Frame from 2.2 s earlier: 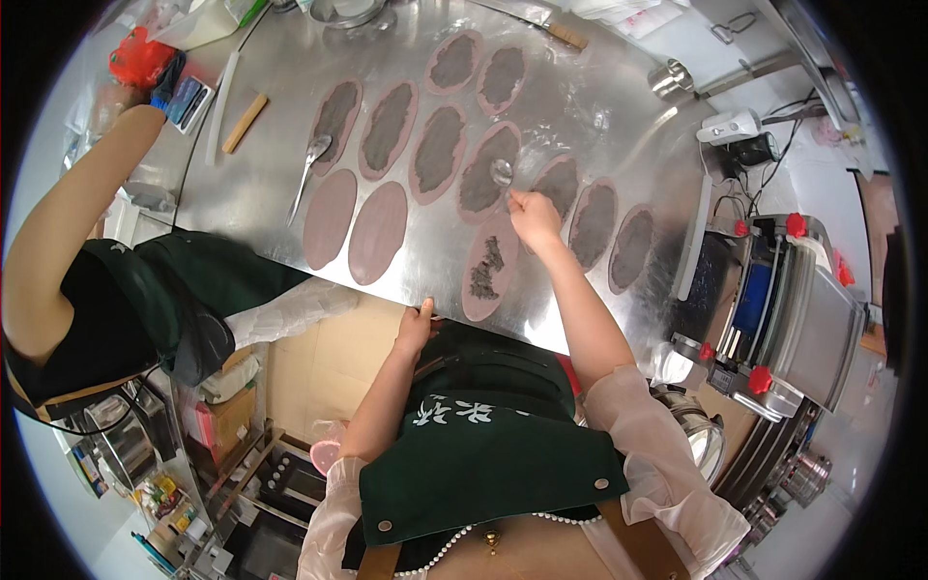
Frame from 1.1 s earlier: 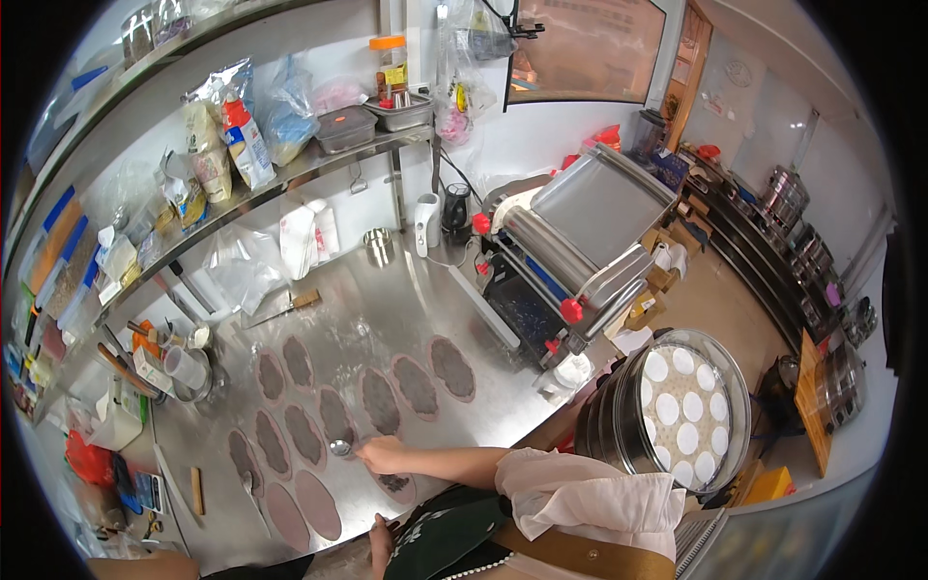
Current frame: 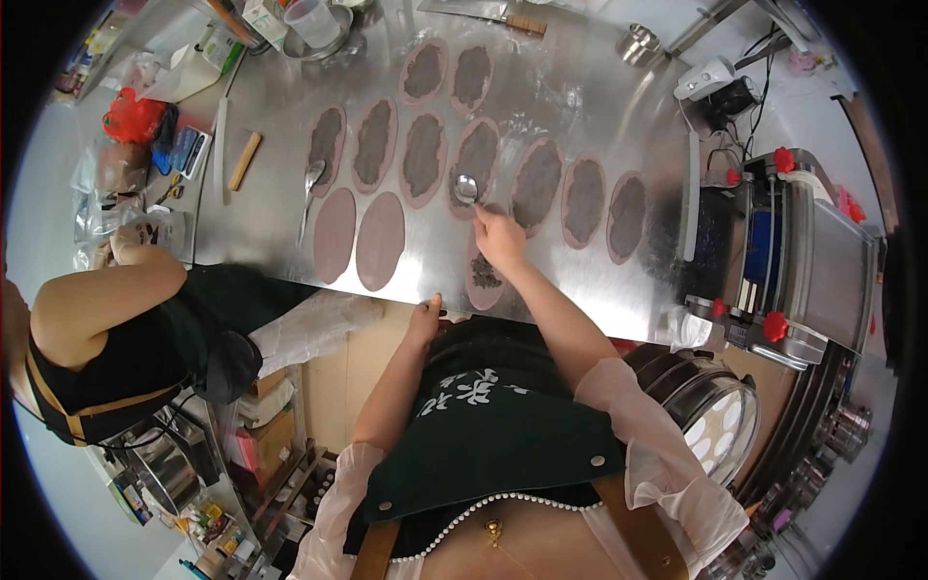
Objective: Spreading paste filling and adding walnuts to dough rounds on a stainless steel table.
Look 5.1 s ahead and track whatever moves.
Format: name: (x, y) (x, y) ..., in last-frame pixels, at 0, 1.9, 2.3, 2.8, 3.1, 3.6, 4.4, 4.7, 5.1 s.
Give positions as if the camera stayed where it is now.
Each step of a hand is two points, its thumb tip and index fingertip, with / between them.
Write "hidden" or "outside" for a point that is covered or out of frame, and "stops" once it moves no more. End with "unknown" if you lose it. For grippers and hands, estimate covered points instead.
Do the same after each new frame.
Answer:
round metal spoon: (473, 200) (502, 244) (501, 227) (508, 233) (507, 230) (502, 261) (511, 240) (506, 231) (511, 254)
right hand: (480, 219)/(479, 207) (525, 269)/(514, 249) (515, 250)/(509, 234) (518, 255)/(513, 243) (518, 251)/(513, 241) (520, 286)/(511, 267) (523, 262)/(521, 255) (518, 253)/(515, 242) (529, 282)/(522, 262)

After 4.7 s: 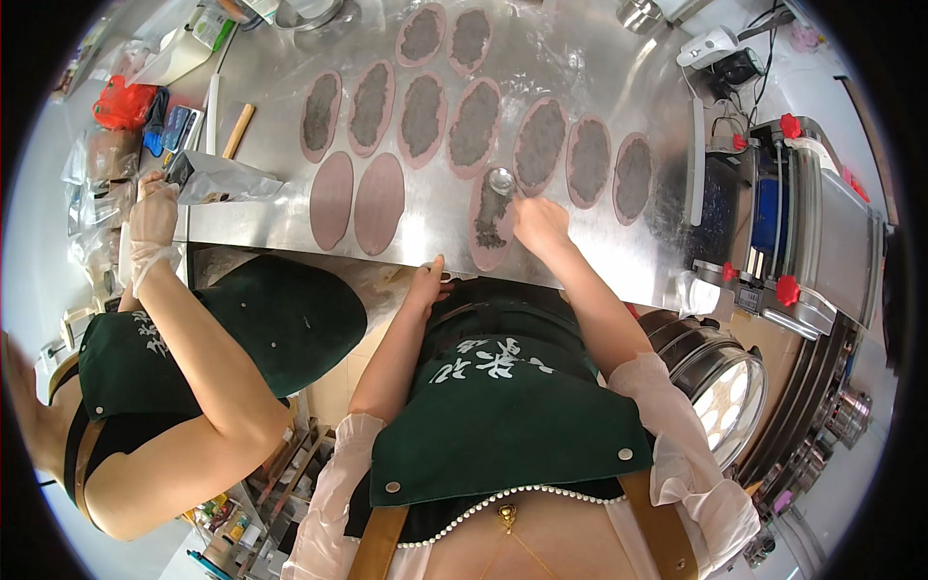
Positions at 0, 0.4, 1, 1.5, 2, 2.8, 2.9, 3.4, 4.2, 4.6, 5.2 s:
round metal spoon: (509, 191) (514, 215) (515, 206) (509, 186) (512, 219) (500, 224) (498, 227) (504, 231) (516, 249) (516, 232) (509, 245)
right hand: (522, 213)/(518, 202) (534, 244)/(526, 223) (529, 229)/(526, 222) (524, 212)/(521, 210) (523, 241)/(519, 233) (516, 247)/(510, 236) (517, 250)/(512, 243) (524, 256)/(517, 240) (545, 274)/(531, 256) (548, 252)/(531, 235) (526, 266)/(517, 253)

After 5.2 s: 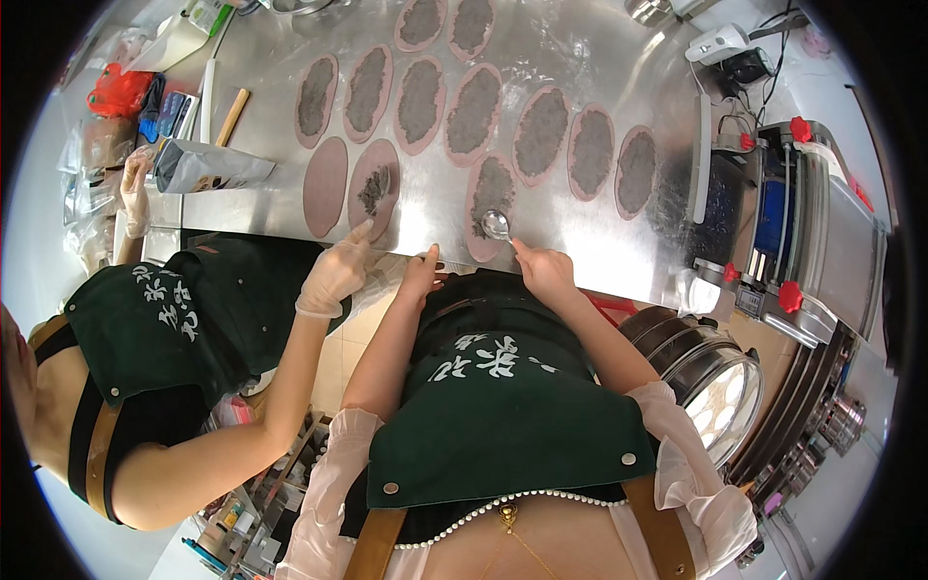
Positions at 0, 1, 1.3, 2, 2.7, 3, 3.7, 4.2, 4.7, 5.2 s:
round metal spoon: (506, 235) (503, 221) (497, 228) (502, 185) (504, 171) (515, 175) (510, 216) (514, 231) (500, 255) (514, 226)
right hand: (523, 258)/(515, 244) (530, 248)/(516, 227) (522, 254)/(509, 235) (524, 215)/(514, 193) (525, 201)/(515, 181) (536, 202)/(527, 188) (530, 244)/(522, 225) (527, 258)/(525, 243) (521, 282)/(511, 263) (540, 255)/(527, 233)

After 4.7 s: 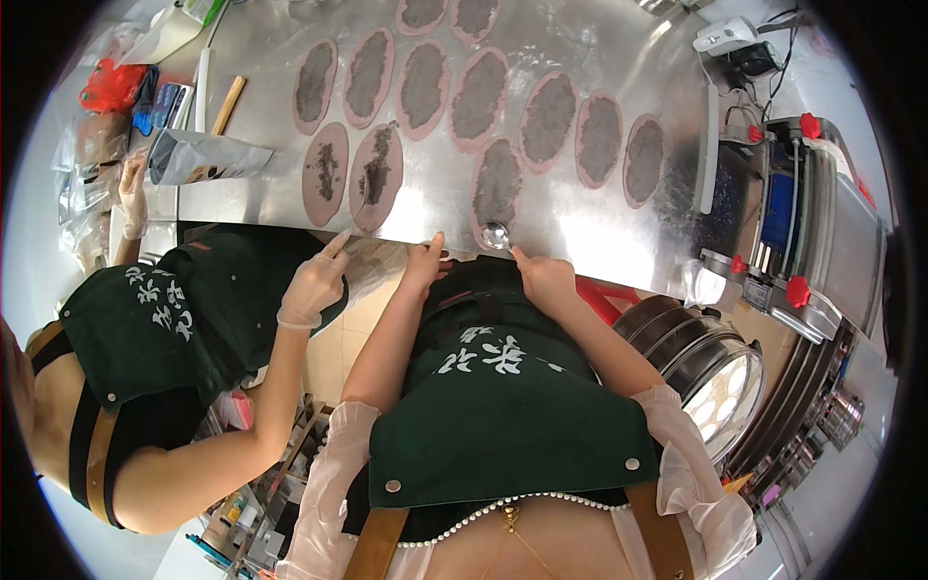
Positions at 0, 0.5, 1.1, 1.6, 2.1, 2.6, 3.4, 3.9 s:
round metal spoon: (506, 244) (521, 213) (522, 200) (520, 188) (510, 203) (506, 223) (508, 189) (512, 196)
right hand: (528, 271)/(517, 251) (546, 243)/(534, 221) (546, 230)/(532, 208) (548, 216)/(531, 196) (543, 230)/(525, 209) (542, 240)/(521, 225) (543, 211)/(522, 191) (546, 219)/(526, 201)

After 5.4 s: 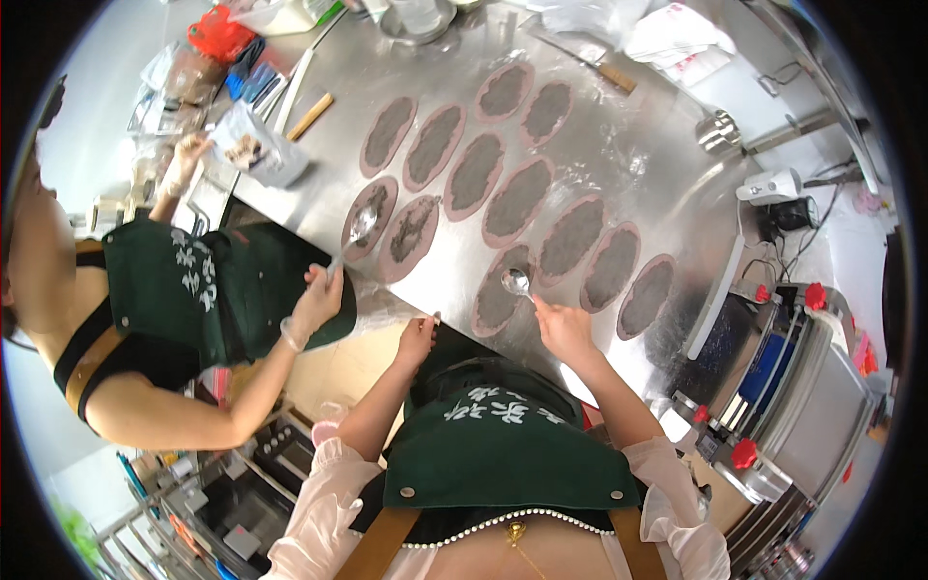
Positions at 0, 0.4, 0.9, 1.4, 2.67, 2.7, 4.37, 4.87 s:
round metal spoon: (525, 290) (519, 291) (530, 297) (531, 290) (441, 233) (443, 229) (434, 233) (419, 246)
left hand: (433, 317)/(429, 321) (444, 317)/(448, 322) (467, 177)/(474, 183) (516, 225)/(519, 230) (394, 324)/(400, 322) (395, 324)/(400, 322) (399, 328)/(403, 327) (400, 332)/(404, 330)
right hand: (542, 317)/(537, 299) (535, 318)/(531, 299) (538, 327)/(538, 307) (536, 323)/(537, 305) (455, 255)/(449, 239) (456, 253)/(451, 237) (447, 255)/(441, 239) (434, 271)/(427, 254)

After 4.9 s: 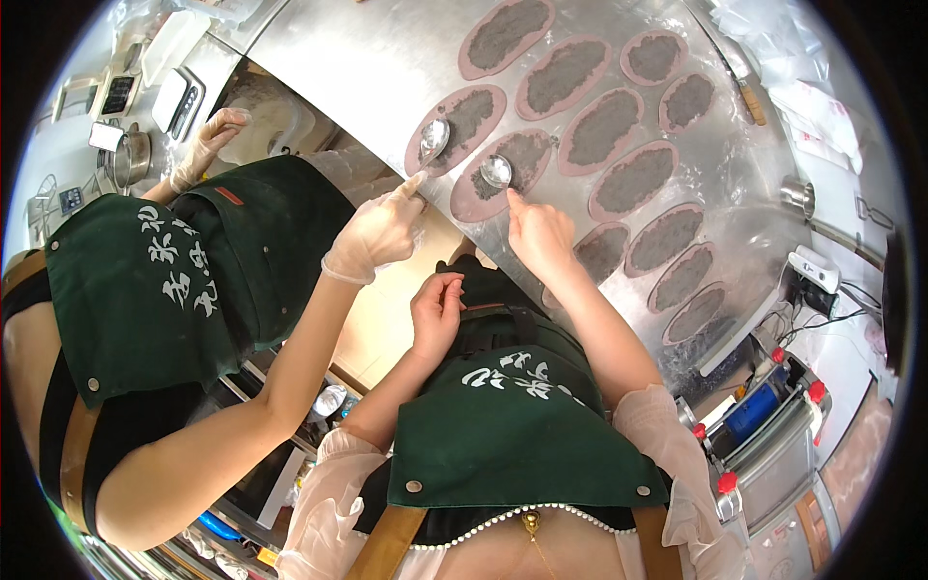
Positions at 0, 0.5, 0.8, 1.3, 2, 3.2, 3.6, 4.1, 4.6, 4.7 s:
round metal spoon: (505, 184) (496, 205) (490, 211) (506, 173) (507, 181) (528, 179) (532, 191) (523, 188) (548, 155) (549, 158)
right hand: (517, 221)/(511, 197) (510, 240)/(504, 214) (508, 247)/(499, 219) (522, 211)/(511, 184) (516, 217)/(513, 193) (544, 213)/(536, 188) (554, 222)/(541, 198) (545, 215)/(533, 194) (555, 193)/(552, 171) (554, 195)/(551, 170)

